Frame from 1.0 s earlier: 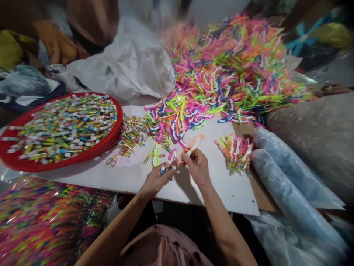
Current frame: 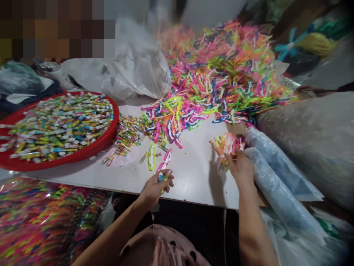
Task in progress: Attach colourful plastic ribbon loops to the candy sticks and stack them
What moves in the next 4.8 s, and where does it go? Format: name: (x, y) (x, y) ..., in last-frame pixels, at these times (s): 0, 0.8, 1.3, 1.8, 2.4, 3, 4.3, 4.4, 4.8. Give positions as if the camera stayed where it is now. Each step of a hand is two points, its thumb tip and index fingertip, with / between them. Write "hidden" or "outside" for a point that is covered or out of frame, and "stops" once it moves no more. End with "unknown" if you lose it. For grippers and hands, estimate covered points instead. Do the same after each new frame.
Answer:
pink and white plastic loop: (165, 160) hidden hidden (179, 160) (190, 153) (190, 156) (184, 159) (190, 158) (190, 163)
bunch of colourful wrapped candy sticks: (164, 177) (154, 171) (155, 173) (156, 176) (168, 172) (167, 174) (164, 160) (167, 163) (161, 174)
left hand: (175, 178)/(172, 173) (147, 158)/(149, 156) (49, 123)/(74, 114) (156, 164)/(159, 165) (178, 172)/(172, 172) (177, 175)/(174, 174) (172, 160)/(170, 161) (171, 163)/(169, 165) (165, 170)/(169, 168)

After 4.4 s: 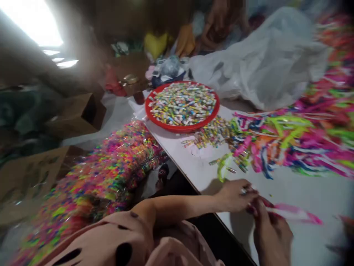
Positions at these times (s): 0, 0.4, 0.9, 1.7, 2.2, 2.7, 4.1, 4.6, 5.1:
pink and white plastic loop: (290, 213) (285, 218) (298, 215) (291, 226) outside hidden hidden hidden hidden
bunch of colourful wrapped candy sticks: (247, 190) (236, 196) (247, 207) (243, 216) (231, 200) (246, 182) hidden hidden hidden
bunch of colourful wrapped candy sticks: hidden hidden hidden hidden hidden hidden (245, 161) (231, 182) (226, 179)
left hand: (254, 194)/(249, 194) (248, 199)/(249, 198) (263, 218)/(259, 212) (261, 228)/(253, 222) (253, 195)/(239, 180) (255, 187)/(249, 183) (250, 170)/(257, 172) (242, 190)/(235, 186) (236, 186)/(232, 182)
right hand: (259, 199)/(254, 195) (270, 206)/(263, 203) (276, 208)/(269, 205) (269, 215)/(262, 215) (335, 209)/(337, 207) (269, 187)/(269, 189) (263, 158)/(258, 153) (249, 154)/(251, 152) (249, 166)/(241, 157)

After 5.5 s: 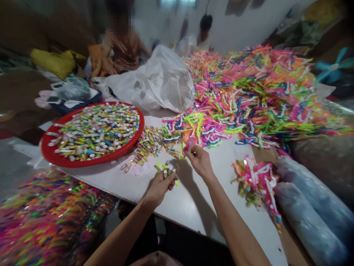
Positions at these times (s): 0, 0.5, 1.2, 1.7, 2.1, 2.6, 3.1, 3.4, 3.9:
pink and white plastic loop: (190, 146) (200, 166) (212, 187) hidden hidden hidden hidden hidden hidden
neon yellow and white plastic loop: (163, 169) (163, 169) (163, 169) (162, 176) (176, 177) (205, 188) (211, 188) (210, 190) (252, 174)
bunch of colourful wrapped candy sticks: (168, 173) (177, 184) (190, 201) (166, 184) (149, 171) (172, 183) (180, 198) (181, 203) (163, 171)
left hand: (177, 173)/(177, 175) (184, 186)/(182, 182) (194, 203)/(195, 200) unknown
right hand: (184, 151)/(185, 154) (189, 174)/(189, 174) (205, 192)/(205, 194) (171, 183)/(169, 180) (184, 187)/(188, 176) (193, 186)/(191, 185) (197, 189)/(195, 191) (198, 192)/(195, 195) (246, 175)/(250, 177)

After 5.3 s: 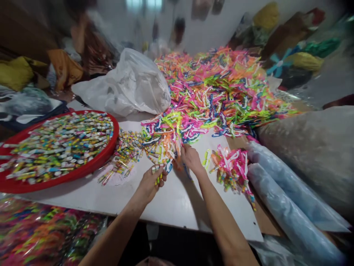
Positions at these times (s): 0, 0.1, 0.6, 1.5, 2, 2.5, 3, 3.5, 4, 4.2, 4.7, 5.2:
pink and white plastic loop: (179, 144) (178, 144) (171, 156) (183, 165) (182, 169) (222, 160) (206, 158) stops
orange and white plastic loop: hidden hidden hidden (172, 159) (172, 159) (172, 159) (177, 154) (172, 165) (171, 170) (172, 175) (175, 187) (223, 173)
bunch of colourful wrapped candy sticks: (159, 173) (153, 173) (145, 173) (161, 186) (161, 191) (176, 196) (167, 191) (160, 185) (158, 191) (155, 192) (153, 204) (179, 197)
left hand: (164, 167)/(163, 168) (163, 167)/(161, 169) (156, 172)/(155, 170) (169, 189)/(168, 184) (169, 192)/(168, 187) (186, 195)/(184, 199) (177, 188)/(175, 184) (167, 185)/(164, 183) (164, 190)/(165, 188) (166, 193)/(165, 189) (163, 201)/(163, 202) (188, 195)/(187, 187)
right hand: (180, 148)/(179, 150) (177, 152)/(173, 151) (165, 163)/(164, 158) (169, 173)/(171, 175) (172, 177)/(173, 177) (212, 166)/(217, 164) (184, 153)/(185, 150) (173, 175)/(178, 174) (166, 180)/(173, 178) (169, 180)/(175, 177) (168, 191)/(169, 189) (218, 162)/(223, 160)

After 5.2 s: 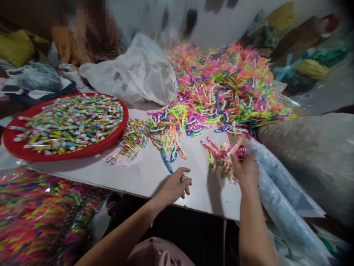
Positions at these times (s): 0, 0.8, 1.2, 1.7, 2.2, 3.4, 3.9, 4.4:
orange and white plastic loop: (180, 150) (185, 147) (188, 153) (190, 165) (226, 157) hidden hidden hidden
blue and white plastic loop: (166, 160) (166, 160) (166, 160) (166, 160) (166, 160) (179, 162) (193, 161) (198, 157)
bunch of colourful wrapped candy sticks: (184, 178) (169, 164) (172, 169) (175, 179) hidden hidden hidden hidden
left hand: (193, 177)/(191, 171) (171, 164)/(172, 161) (175, 172)/(174, 167) (179, 178)/(176, 180) (152, 137)/(154, 136) (159, 156)/(161, 157) unknown
right hand: (221, 152)/(226, 151) (178, 151)/(180, 150) (176, 157)/(176, 159) (178, 166)/(177, 172) (194, 149)/(192, 146) (183, 171)/(184, 166) (195, 161)/(188, 165) (191, 165)/(188, 162)

